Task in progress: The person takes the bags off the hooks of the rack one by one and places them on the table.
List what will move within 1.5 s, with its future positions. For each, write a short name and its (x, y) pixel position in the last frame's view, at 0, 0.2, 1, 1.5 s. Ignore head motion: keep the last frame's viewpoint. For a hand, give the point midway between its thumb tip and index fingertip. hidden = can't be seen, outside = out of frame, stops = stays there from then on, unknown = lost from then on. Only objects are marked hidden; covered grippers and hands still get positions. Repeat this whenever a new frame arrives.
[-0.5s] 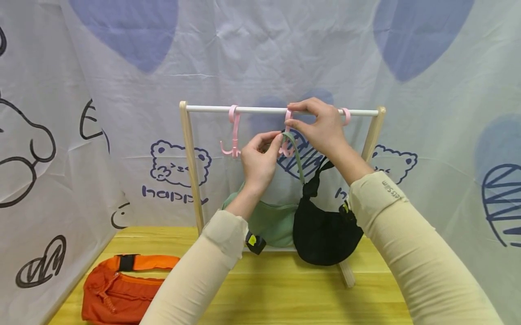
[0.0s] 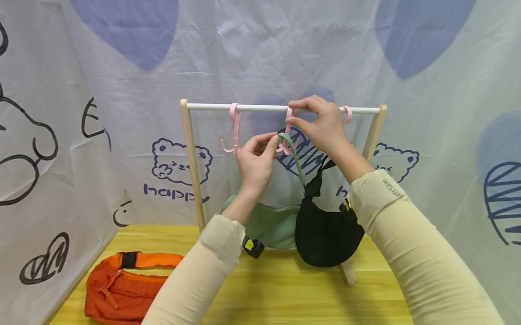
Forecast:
green corduroy shoulder bag: (270, 225) (268, 226) (259, 228) (250, 230)
left hand: (275, 137) (272, 138) (253, 138) (240, 136)

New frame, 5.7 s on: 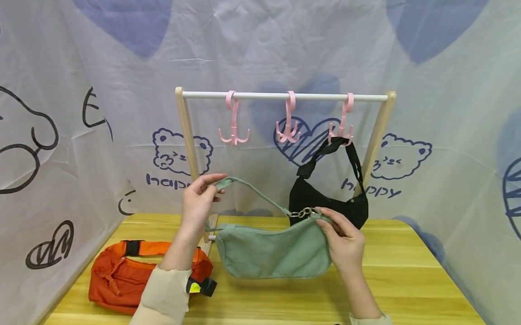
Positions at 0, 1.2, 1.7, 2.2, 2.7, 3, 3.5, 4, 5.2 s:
green corduroy shoulder bag: (274, 253) (280, 249) (280, 249) (282, 249) (275, 249) (271, 251) (268, 254) (264, 259) (262, 273)
left hand: (221, 180) (217, 195) (225, 210) (236, 218) (231, 214) (228, 212) (227, 212) (227, 217) (230, 231)
right hand: (315, 213) (325, 211) (324, 211) (326, 209) (318, 211) (316, 212) (311, 213) (301, 219) (294, 236)

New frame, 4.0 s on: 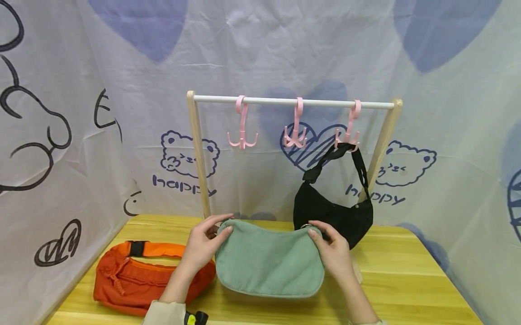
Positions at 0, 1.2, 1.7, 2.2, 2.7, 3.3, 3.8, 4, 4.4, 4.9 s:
green corduroy shoulder bag: (270, 262) (266, 276) (267, 280) (269, 282) (268, 284) (268, 285) (280, 291) stops
left hand: (233, 219) (235, 234) (235, 237) (236, 244) (236, 247) (237, 245) (242, 238) (246, 234) (260, 223) (280, 197)
right hand: (306, 223) (298, 240) (296, 246) (296, 249) (295, 251) (295, 247) (300, 234) (305, 226) (321, 213) (352, 192)

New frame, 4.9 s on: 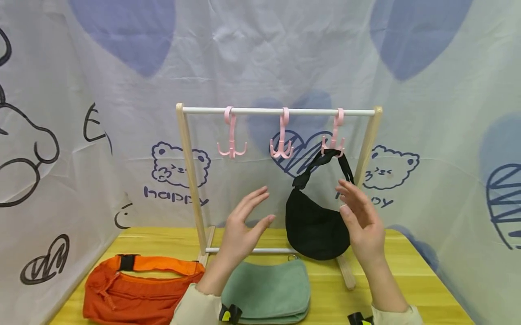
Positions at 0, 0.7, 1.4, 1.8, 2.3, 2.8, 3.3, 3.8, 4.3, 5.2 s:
left hand: (270, 203) (300, 174) (316, 160) (317, 157) (317, 156) (316, 155) (316, 152) (316, 146) (319, 139) (320, 136)
right hand: (338, 195) (350, 142) (335, 120) stops

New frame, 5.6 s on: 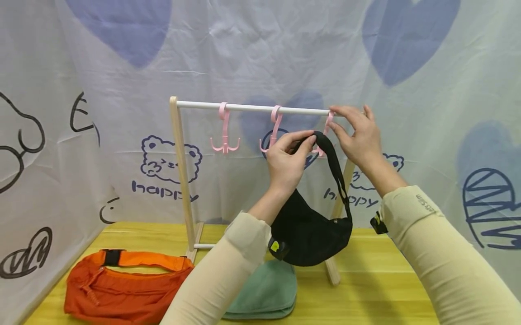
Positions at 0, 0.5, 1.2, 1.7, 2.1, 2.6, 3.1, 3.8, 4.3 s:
black waist bag: (309, 234) (300, 245) (286, 250) (276, 247) (271, 246) (266, 247) (266, 245) (271, 248) (274, 244)
left hand: (310, 136) (304, 137) (286, 139) (273, 139) (267, 140) (260, 144) (257, 147) (244, 163) (239, 181)
right hand: (326, 118) (328, 120) (335, 147) (334, 179) (321, 206) (300, 236) (302, 233) (314, 221) (321, 214)

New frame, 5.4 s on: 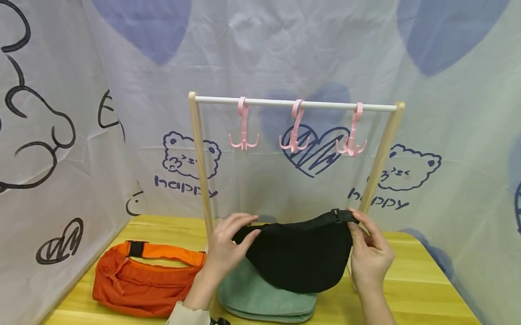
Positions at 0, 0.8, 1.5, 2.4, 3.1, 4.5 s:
black waist bag: (301, 255) (301, 254) (303, 252) (307, 256) (332, 265) (388, 278)
left hand: (257, 220) (247, 219) (247, 217) (247, 210) (271, 215) (323, 225)
right hand: (345, 215) (343, 216) (354, 213) (371, 214) (392, 216) (442, 226)

